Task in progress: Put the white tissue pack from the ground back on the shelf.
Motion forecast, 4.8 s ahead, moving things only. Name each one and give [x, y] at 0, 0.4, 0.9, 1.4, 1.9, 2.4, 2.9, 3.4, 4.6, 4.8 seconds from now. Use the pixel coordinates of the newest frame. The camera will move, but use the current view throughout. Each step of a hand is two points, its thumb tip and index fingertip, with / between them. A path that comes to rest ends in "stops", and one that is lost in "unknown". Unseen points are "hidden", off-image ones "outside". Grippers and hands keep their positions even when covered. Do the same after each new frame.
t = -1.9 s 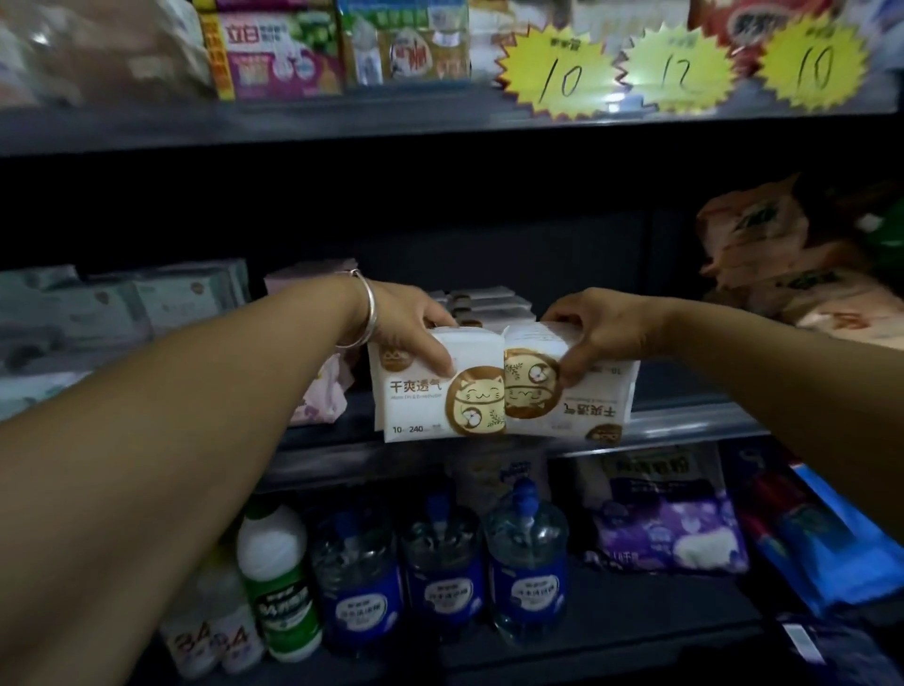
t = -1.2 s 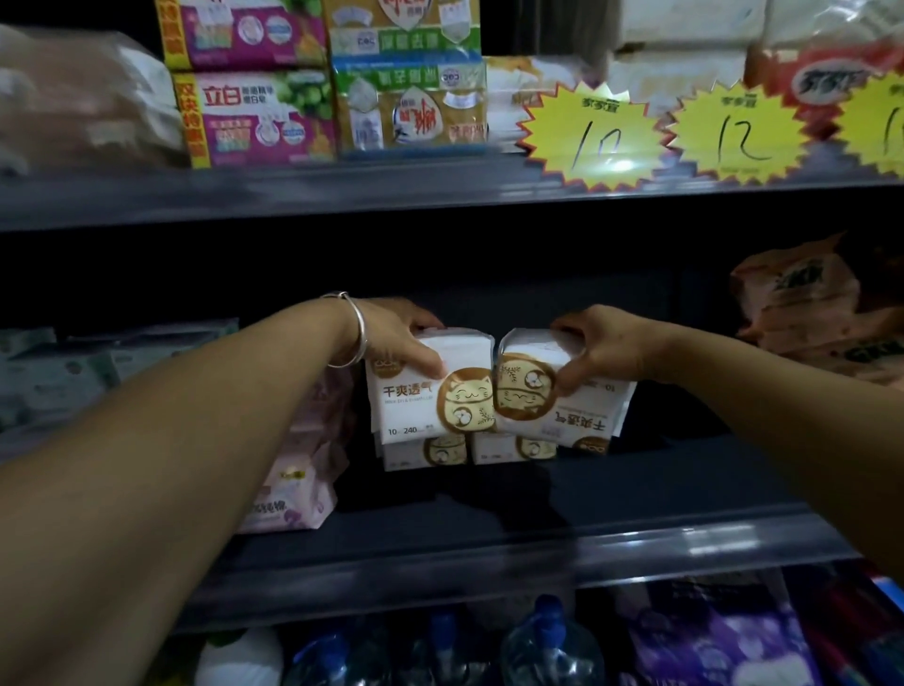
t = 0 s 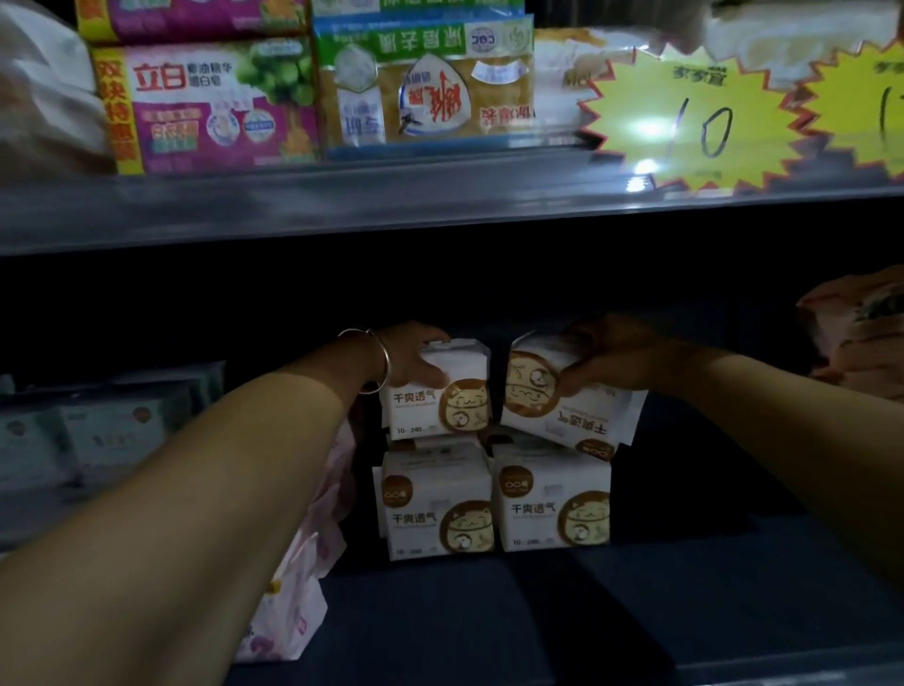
white tissue pack with cat print: [571, 396] [555, 391] [541, 391] [540, 367] [526, 368] [539, 364] [517, 377] stops
left hand: [447, 383]/[446, 340] [438, 372]/[444, 326] [446, 377]/[446, 332] [477, 338]/[468, 338] [501, 396]/[492, 329] [501, 371]/[489, 302] [459, 405]/[464, 386] [466, 419]/[469, 408] outside outside
right hand: [553, 388]/[550, 352] [539, 385]/[533, 350] [529, 392]/[523, 351] [531, 356]/[541, 330] [550, 383]/[571, 314] [546, 376]/[560, 326] [534, 382]/[555, 330] [554, 396]/[556, 391] outside outside

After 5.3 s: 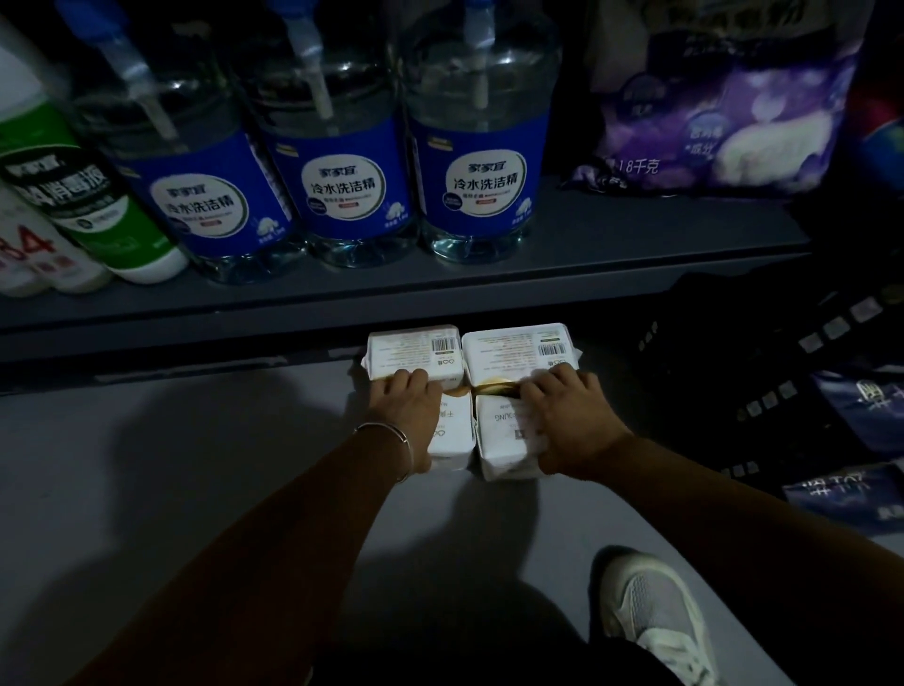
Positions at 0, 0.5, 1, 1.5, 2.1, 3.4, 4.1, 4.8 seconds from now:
white tissue pack with cat print: [432, 430] [379, 351] hidden hidden hidden hidden outside outside
white tissue pack with cat print: [520, 434] [579, 328] hidden hidden hidden hidden hidden hidden
left hand: [430, 451]/[434, 383] [378, 341]/[403, 289] unknown
right hand: [529, 446]/[512, 377] [575, 327]/[556, 272] unknown

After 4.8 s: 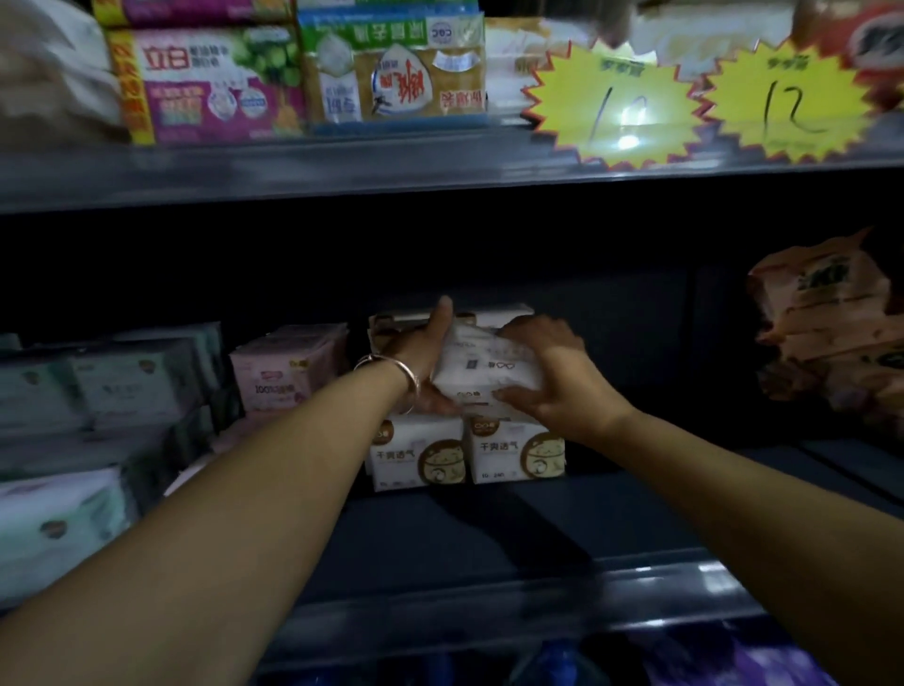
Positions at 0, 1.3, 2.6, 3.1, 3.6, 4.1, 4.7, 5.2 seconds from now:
white tissue pack with cat print: [484, 368] [498, 413] [506, 349] [494, 352] [491, 343] stops
left hand: [454, 301]/[465, 352] [492, 383]/[485, 377] [451, 385]/[463, 387] [455, 390]/[464, 388] [500, 518]/[504, 493] outside outside outside
right hand: [494, 386]/[494, 328] [523, 453]/[516, 418] [503, 351]/[520, 336] [512, 350]/[523, 349] [587, 515]/[575, 469] outside outside outside

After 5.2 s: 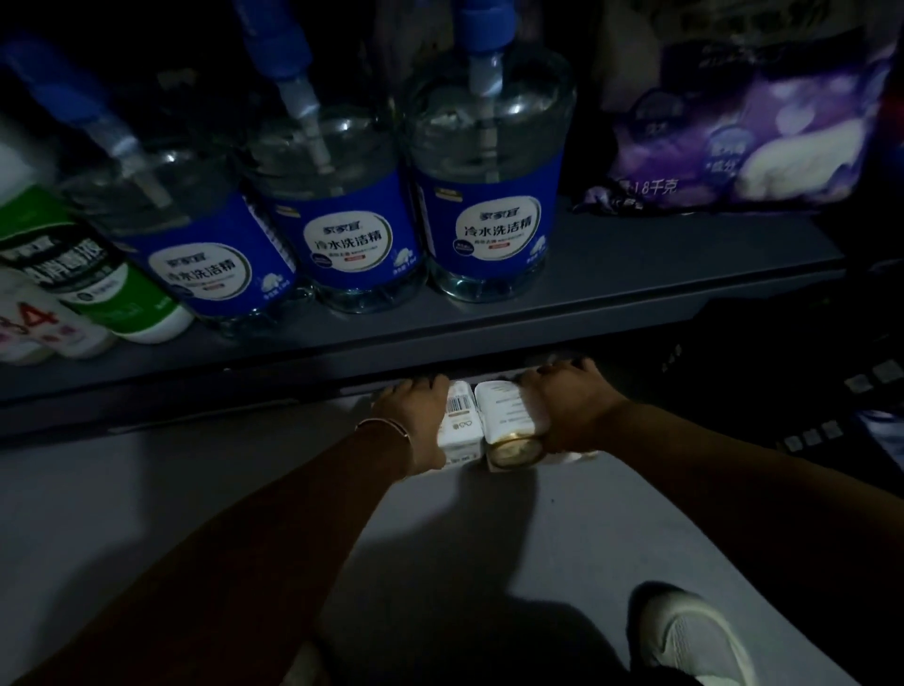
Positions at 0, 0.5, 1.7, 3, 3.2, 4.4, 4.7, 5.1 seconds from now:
white tissue pack with cat print: [435, 424] [313, 375] hidden outside stops
white tissue pack with cat print: [528, 420] [595, 352] hidden hidden hidden outside outside outside
left hand: [441, 450]/[442, 388] [310, 408]/[339, 289] unknown
right hand: [519, 446]/[515, 373] [585, 402]/[557, 323] unknown

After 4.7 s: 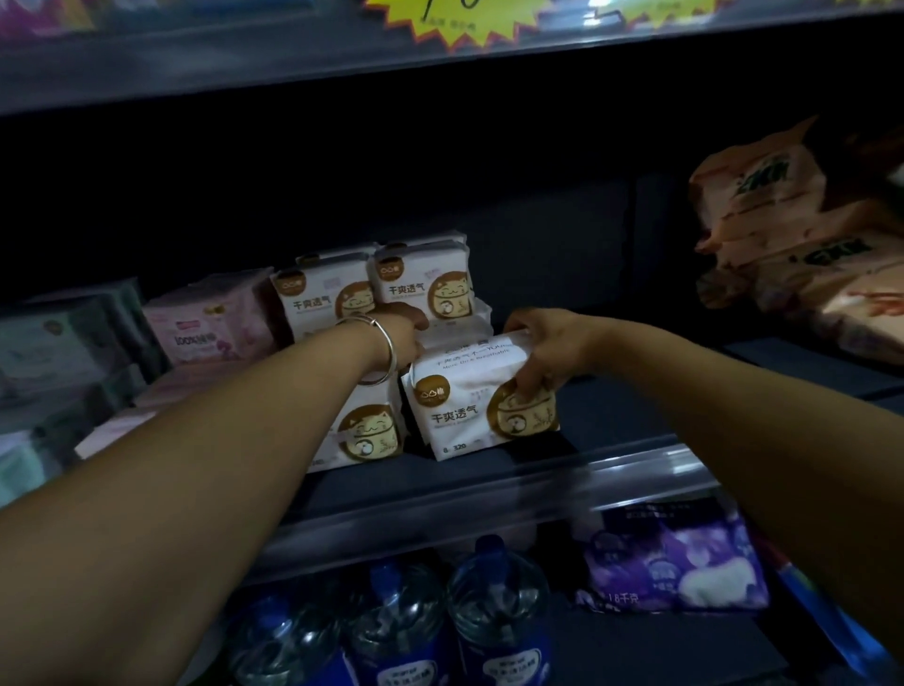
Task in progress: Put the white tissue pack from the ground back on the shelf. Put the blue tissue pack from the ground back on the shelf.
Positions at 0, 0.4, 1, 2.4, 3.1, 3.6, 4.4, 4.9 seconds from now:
white tissue pack with cat print: [480, 395] [489, 396] [486, 390] [445, 305] [430, 338] [430, 338] hidden hidden
white tissue pack with cat print: [455, 331] [460, 330] [455, 327] [456, 399] [457, 401] [466, 397] [491, 407] [491, 407]
left hand: [422, 344]/[421, 316] [443, 345]/[428, 333] [432, 354]/[441, 326] [383, 347]/[394, 345] [398, 383]/[395, 357] [407, 377]/[419, 337] outside/[772, 632] outside/[837, 665]
right hand: [517, 396]/[498, 346] [532, 395]/[504, 355] [535, 388]/[498, 347] [478, 304]/[464, 256] [431, 404]/[421, 359] [452, 396]/[447, 337] outside/[867, 660] outside/[897, 678]

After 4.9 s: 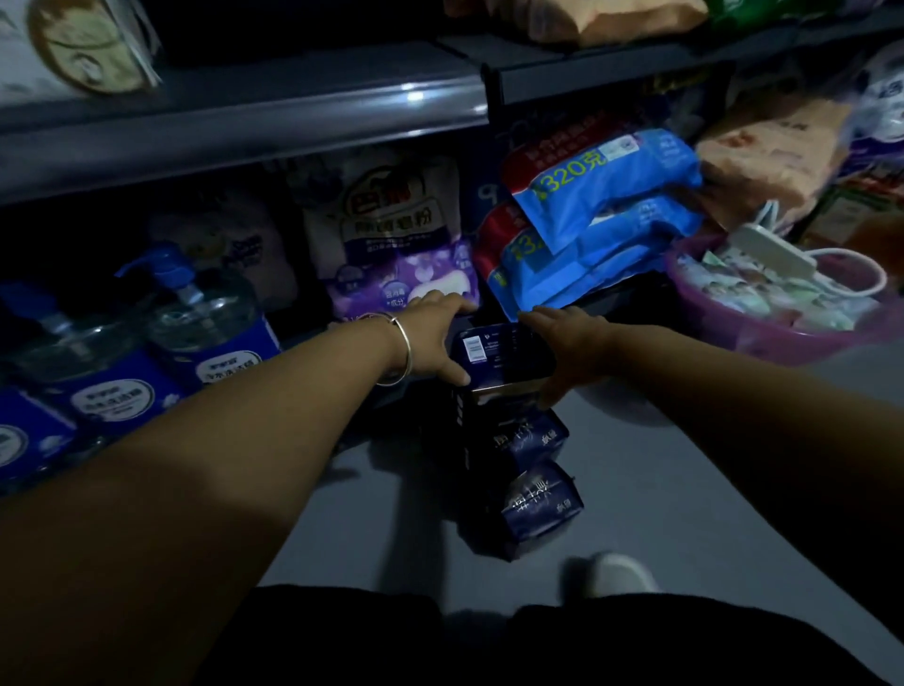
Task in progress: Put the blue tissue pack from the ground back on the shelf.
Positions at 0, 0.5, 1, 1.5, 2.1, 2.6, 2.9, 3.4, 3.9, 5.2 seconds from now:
dark blue tissue pack with gold band: [503, 362] [507, 355] [527, 346] [535, 345] [555, 341] [555, 320] [546, 184] outside outside outside
dark blue tissue pack with gold band: [520, 438] [520, 438] [520, 438] [520, 438] [527, 436] [521, 451] [477, 346] outside outside outside
left hand: [468, 380]/[472, 301] [505, 385]/[490, 287] [511, 395]/[464, 310] [544, 338]/[476, 315] [538, 477]/[501, 398] [522, 465]/[494, 402] [457, 350]/[455, 289] outside outside outside
right hand: [535, 406]/[514, 306] [535, 381]/[521, 320] [554, 333]/[548, 311] [568, 344]/[546, 295] [578, 342]/[568, 290] [587, 316]/[570, 266] [595, 167]/[585, 119] outside outside outside

